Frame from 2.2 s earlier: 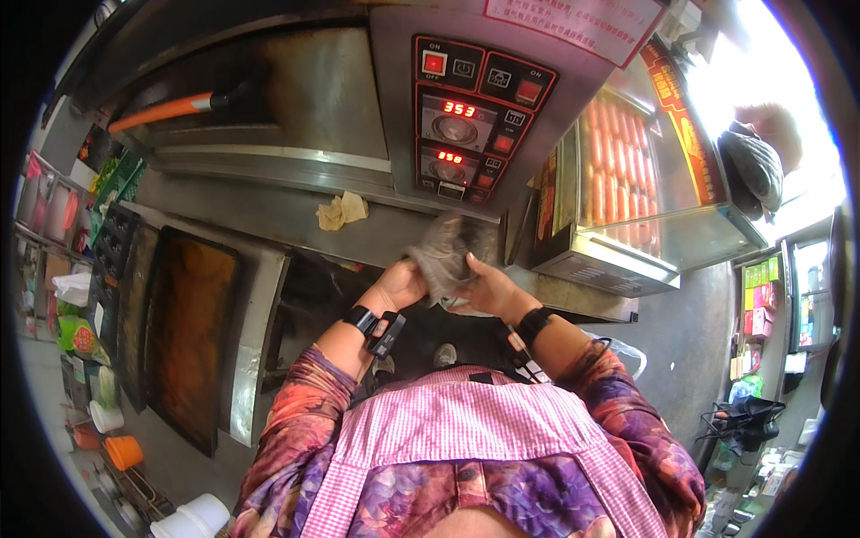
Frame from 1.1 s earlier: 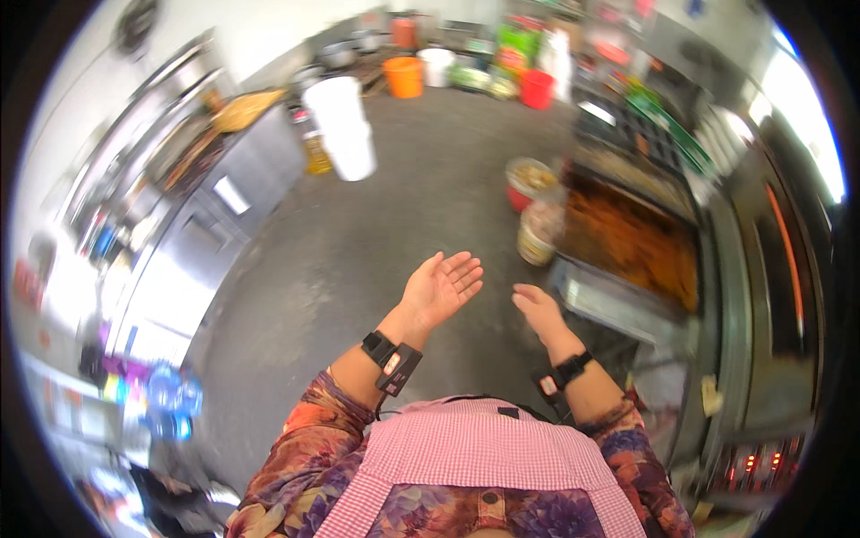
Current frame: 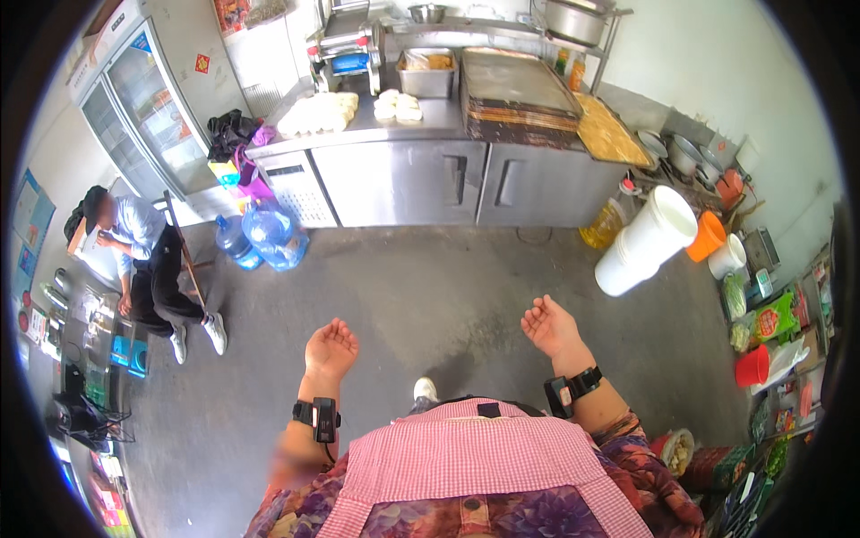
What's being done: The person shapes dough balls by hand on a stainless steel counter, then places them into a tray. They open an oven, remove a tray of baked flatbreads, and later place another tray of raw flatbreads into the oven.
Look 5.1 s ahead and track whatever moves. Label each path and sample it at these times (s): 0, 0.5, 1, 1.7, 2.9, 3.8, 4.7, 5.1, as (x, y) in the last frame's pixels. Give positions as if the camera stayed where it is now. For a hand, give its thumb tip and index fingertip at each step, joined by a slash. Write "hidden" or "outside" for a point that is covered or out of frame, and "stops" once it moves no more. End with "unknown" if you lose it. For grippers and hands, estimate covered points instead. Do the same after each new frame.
white dough ball: hidden hidden (337, 58) (331, 63) (322, 49) (325, 49) stops
white dough ball: hidden hidden (349, 99) (349, 99) hidden hidden (339, 85) (330, 65)
left hand: (330, 325)/(335, 320) (312, 191)/(318, 186) (289, 139)/(292, 136) (290, 86)/(295, 86) (327, 64)/(332, 64) (331, 63)/(338, 62) (311, 66)/(319, 67) (323, 56)/(332, 59)
right hand: (548, 297)/(538, 305) (440, 156)/(434, 160) (370, 82)/(369, 87) (341, 70)/(346, 75) (331, 62)/(334, 60) (332, 65)/(334, 66) (335, 80)/(337, 78) (328, 59)/(330, 55)

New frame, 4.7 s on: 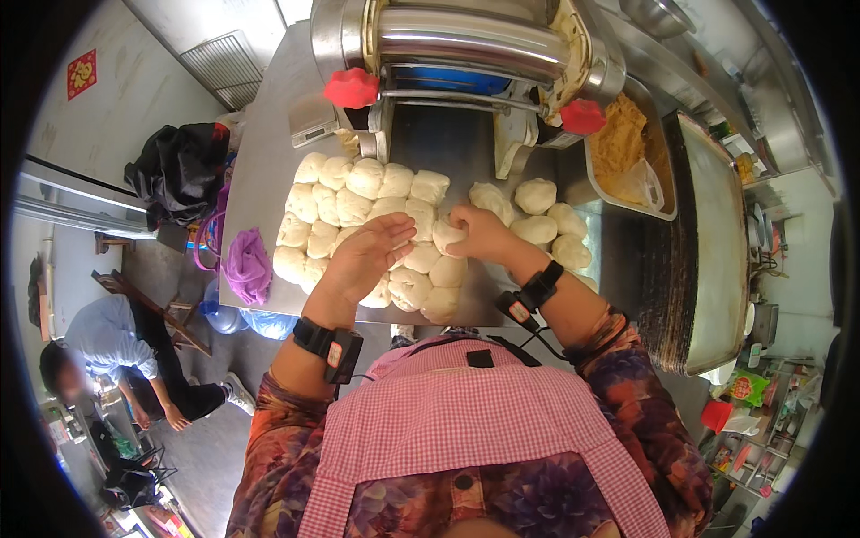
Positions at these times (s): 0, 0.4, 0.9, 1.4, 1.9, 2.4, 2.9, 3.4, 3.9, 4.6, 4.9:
white dough ball: (449, 234) (456, 240) (461, 232) (455, 222) (462, 163) stops
white dough ball: (429, 187) (429, 187) (429, 187) (429, 187) (428, 185) (433, 214) (449, 232) (440, 242) (425, 159) stops
white dough ball: (419, 217) (419, 217) (419, 217) (419, 217) (419, 217) (419, 217) (419, 217) (419, 217) (419, 217) (431, 229) (429, 228)
left hand: (383, 235)/(405, 217) (438, 225)/(464, 219) (446, 243)/(461, 212) (433, 242)/(441, 206) (368, 245)/(377, 216) (384, 227)/(393, 205) (437, 231)/(442, 209) (432, 241)/(440, 213) (358, 251)/(360, 208) (411, 224)/(426, 211) (428, 235)/(437, 208)
right hand: (451, 251)/(453, 230) (463, 250)/(459, 212) (457, 254)/(449, 211) (463, 226)/(456, 191) (432, 187)/(434, 165) (437, 233)/(451, 216) (459, 233)/(447, 210) (446, 243)/(435, 209) (427, 195)/(423, 175) (432, 243)/(422, 199) (437, 248)/(418, 214)

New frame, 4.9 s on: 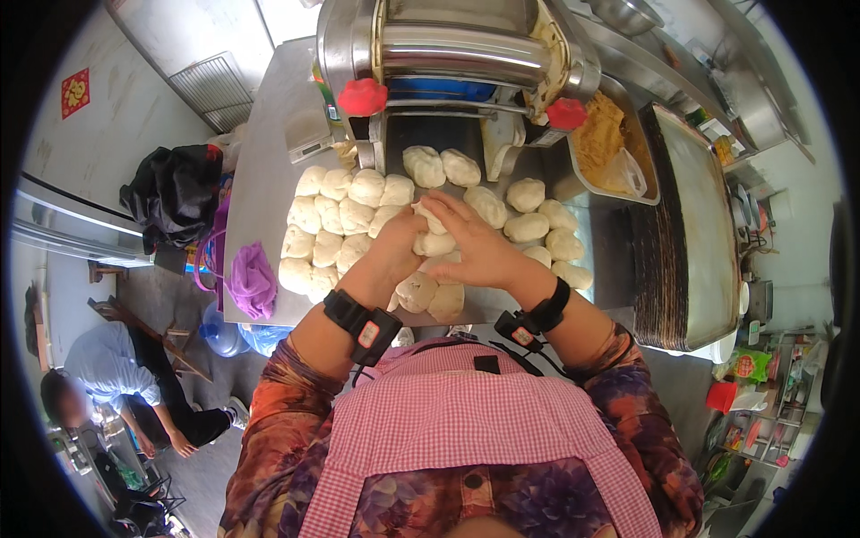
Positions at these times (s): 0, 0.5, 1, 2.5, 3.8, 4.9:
white dough ball: (433, 229) (438, 241) (447, 207) stops
white dough ball: (427, 254) (427, 254) (427, 254) (470, 261) hidden hidden
white dough ball: (452, 269) (452, 269) (452, 269) hidden (455, 241) (497, 277)
left hand: (438, 229)/(444, 204) (432, 233)/(433, 206) (382, 222)/(396, 197) (466, 263)/(471, 240) (394, 259)/(404, 244) (502, 280)/(504, 259)
right hand: (447, 241)/(429, 209) (441, 247)/(432, 213) (457, 243)/(449, 217) (489, 266)/(479, 242) (467, 251)/(470, 227) (509, 286)/(498, 251)

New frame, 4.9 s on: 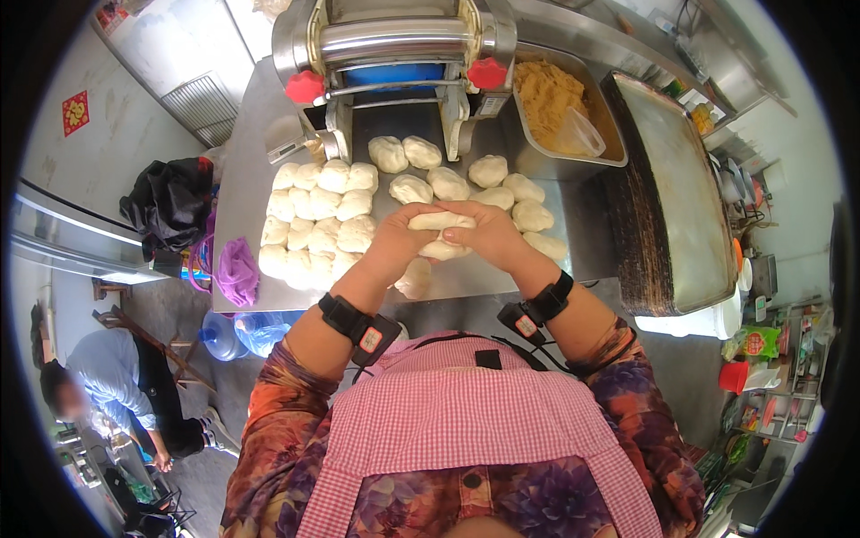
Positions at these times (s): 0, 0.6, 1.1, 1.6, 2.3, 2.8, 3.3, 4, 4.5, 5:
white dough ball: (441, 233) (445, 241) (448, 249) stops
white dough ball: (414, 278) (414, 278) (413, 289) (435, 277) (458, 267) (476, 274) (498, 270) (498, 270) (505, 259) (505, 259)
white dough ball: (386, 267) (386, 267) (386, 267) (386, 267) (386, 267) (386, 267) (389, 261) (392, 254) (420, 277) (401, 243)
left hand: (440, 230)/(444, 213) (408, 244)/(402, 214) (390, 301)/(396, 297) (411, 278)/(422, 277) (457, 265)/(460, 250) (475, 282)/(483, 257) (449, 255)/(438, 219) (406, 277)/(398, 247) (403, 285)/(407, 252) (385, 254)/(393, 223)
right hand: (448, 237)/(437, 206) (471, 274)/(458, 246) (428, 299)/(420, 285) (452, 296)/(463, 280) (474, 270)/(456, 253) (486, 278)/(471, 253) (520, 280)/(509, 270) (508, 270)/(499, 256) (422, 252)/(405, 262) (399, 263)/(382, 226)

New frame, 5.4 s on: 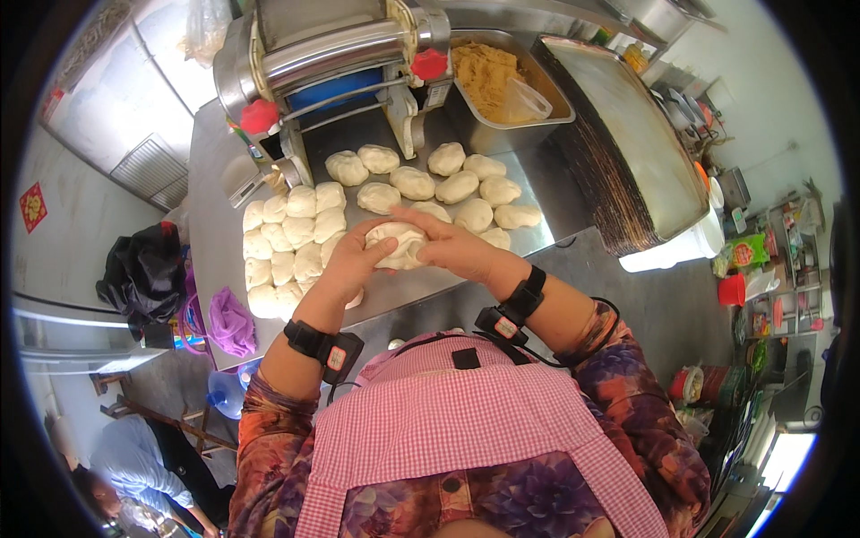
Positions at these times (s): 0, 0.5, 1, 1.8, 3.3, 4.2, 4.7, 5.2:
white dough ball: (398, 245) (509, 208) (527, 229) hidden hidden hidden hidden hidden
white dough ball: (329, 196) (329, 196) (329, 196) (329, 196) (371, 231) (394, 252) (385, 224) (396, 215)
white dough ball: (329, 223) (329, 223) (329, 223) (329, 223) (329, 223) (329, 223) (329, 223) (333, 242)
left hand: (394, 244)/(393, 221) (430, 245)/(438, 209) (409, 216)/(415, 197) (266, 329)/(268, 306) (341, 228)/(348, 212) (383, 258)/(376, 229) (323, 285)/(318, 261) (344, 283)/(345, 265)
right hand: (411, 250)/(391, 224) (511, 224)/(504, 200) (538, 232)/(536, 225) (384, 216)/(377, 194) (360, 224)/(337, 205) (393, 240)/(376, 232) (367, 229)/(352, 207) (337, 259)/(331, 240)

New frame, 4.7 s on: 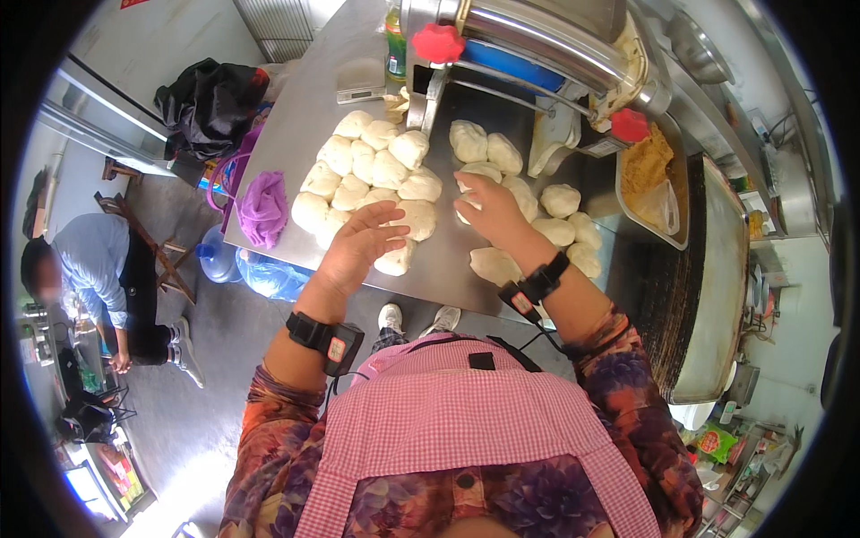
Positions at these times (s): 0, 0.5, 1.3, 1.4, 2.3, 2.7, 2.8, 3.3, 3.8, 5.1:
white dough ball: (419, 186) (413, 193) (427, 221) (428, 221) (448, 230) (452, 241) stops
white dough ball: (417, 219) (417, 219) (417, 219) (417, 219) (417, 219) (405, 221) (406, 227) (420, 232) (402, 252) hidden
white dough ball: (394, 257) (394, 257) (394, 257) (394, 257) (394, 257) (394, 257) (394, 257) hidden hidden (456, 276)
left hand: (386, 232)/(394, 204) (404, 242)/(415, 225) (424, 210)/(437, 192) (422, 211)/(438, 193) (355, 215)/(371, 183) (368, 252)/(382, 240) (368, 253)/(382, 243) (372, 235)/(396, 230) (390, 250)/(411, 227) (442, 294)/(456, 296)
right hand: (457, 206)/(457, 176) (410, 213)/(416, 191) (436, 233)/(426, 197) (435, 232)/(426, 196) (456, 252)/(444, 231) (401, 226)/(408, 201) (403, 235)/(408, 208) (426, 244)/(430, 219) (399, 277)/(396, 233) (548, 313)/(542, 292)

